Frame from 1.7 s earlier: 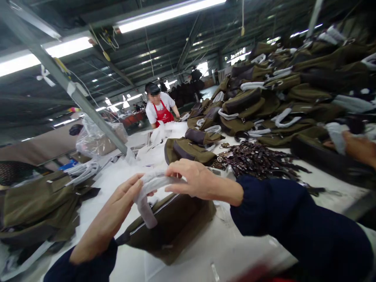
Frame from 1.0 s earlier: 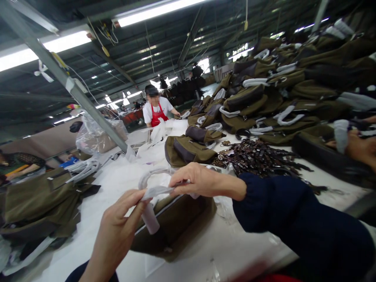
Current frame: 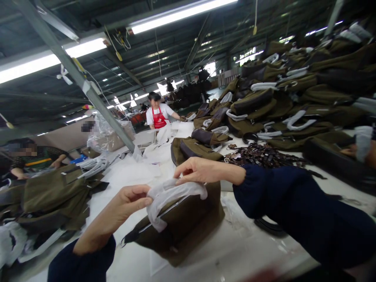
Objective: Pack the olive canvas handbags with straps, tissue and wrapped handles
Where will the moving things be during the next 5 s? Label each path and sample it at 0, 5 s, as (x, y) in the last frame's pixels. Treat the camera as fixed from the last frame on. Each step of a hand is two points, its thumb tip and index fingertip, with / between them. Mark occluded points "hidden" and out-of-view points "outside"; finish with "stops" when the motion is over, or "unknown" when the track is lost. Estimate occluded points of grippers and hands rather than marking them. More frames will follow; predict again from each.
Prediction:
olive canvas handbag with wrapped handles: (179, 219) (205, 141)
right hand: (176, 184)/(178, 184) (220, 162)/(232, 169)

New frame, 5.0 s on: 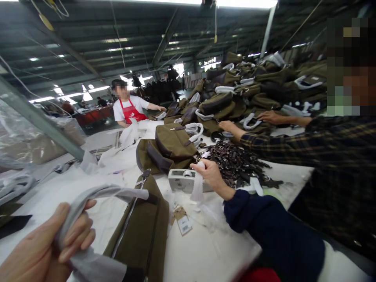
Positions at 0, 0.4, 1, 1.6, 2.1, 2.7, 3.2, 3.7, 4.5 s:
olive canvas handbag with wrapped handles: hidden (138, 232) (132, 256) (131, 258) (122, 267) outside outside outside outside
white serrated wrapping strip: (198, 185) (188, 184) (142, 200) (143, 211) (92, 208) (59, 232) (87, 223) (92, 220) (90, 229)
right hand: (191, 165)/(203, 172) (190, 158)/(198, 168) (159, 163)/(171, 175) (149, 204)/(155, 203) (116, 210)/(134, 213) outside/(74, 215) (95, 233)/(116, 235) (101, 239)/(119, 244) (97, 243)/(111, 260)

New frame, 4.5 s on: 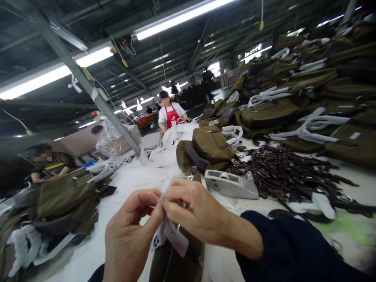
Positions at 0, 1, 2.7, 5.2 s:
olive canvas handbag with wrapped handles: (179, 251) (177, 240) (176, 247) hidden
white serrated wrapping strip: (163, 197) (151, 196) (153, 199) hidden
left hand: (166, 204)/(158, 205) (138, 195)/(130, 197) (158, 207)/(153, 188) (198, 223)/(194, 212)
right hand: (168, 207)/(177, 219) (165, 193)/(171, 204) (156, 201)/(159, 207) unknown

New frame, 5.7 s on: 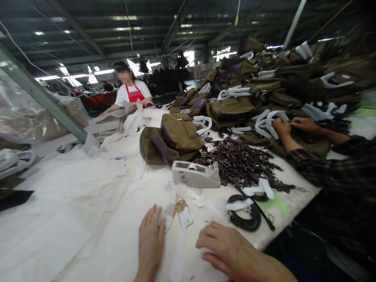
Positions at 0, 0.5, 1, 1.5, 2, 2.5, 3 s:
brown hang tag with white label: (170, 219) (170, 219) (163, 216) (158, 217) (162, 212) hidden hidden
white tissue sheet: hidden hidden hidden hidden (129, 223) (168, 220) (173, 215)
left hand: (162, 220)/(160, 209) (169, 225)/(161, 209) (159, 224)/(151, 210) (147, 222)/(146, 213) (146, 220)/(148, 211) (160, 234)/(160, 218) (135, 184)/(134, 184)
right hand: (206, 255)/(200, 252) (191, 231)/(190, 229) (186, 208)/(184, 207) (177, 208)/(178, 205) (188, 200)/(187, 201) (194, 221)/(185, 217) (192, 218)/(186, 214)

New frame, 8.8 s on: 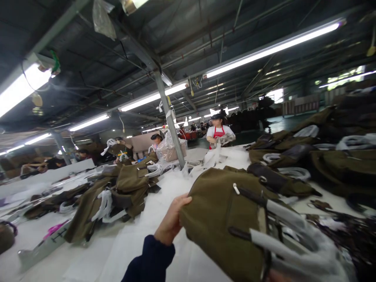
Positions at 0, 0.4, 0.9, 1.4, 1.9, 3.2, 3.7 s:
olive canvas handbag with wrapped handles: (229, 219) (212, 268) (203, 266) (212, 267) (204, 267) (197, 265) (199, 266)
left hand: (193, 198)/(199, 200) (191, 257)/(194, 236) outside (186, 230)/(185, 251) (182, 228)/(181, 248) (172, 234)/(174, 255) (167, 235)/(168, 255)

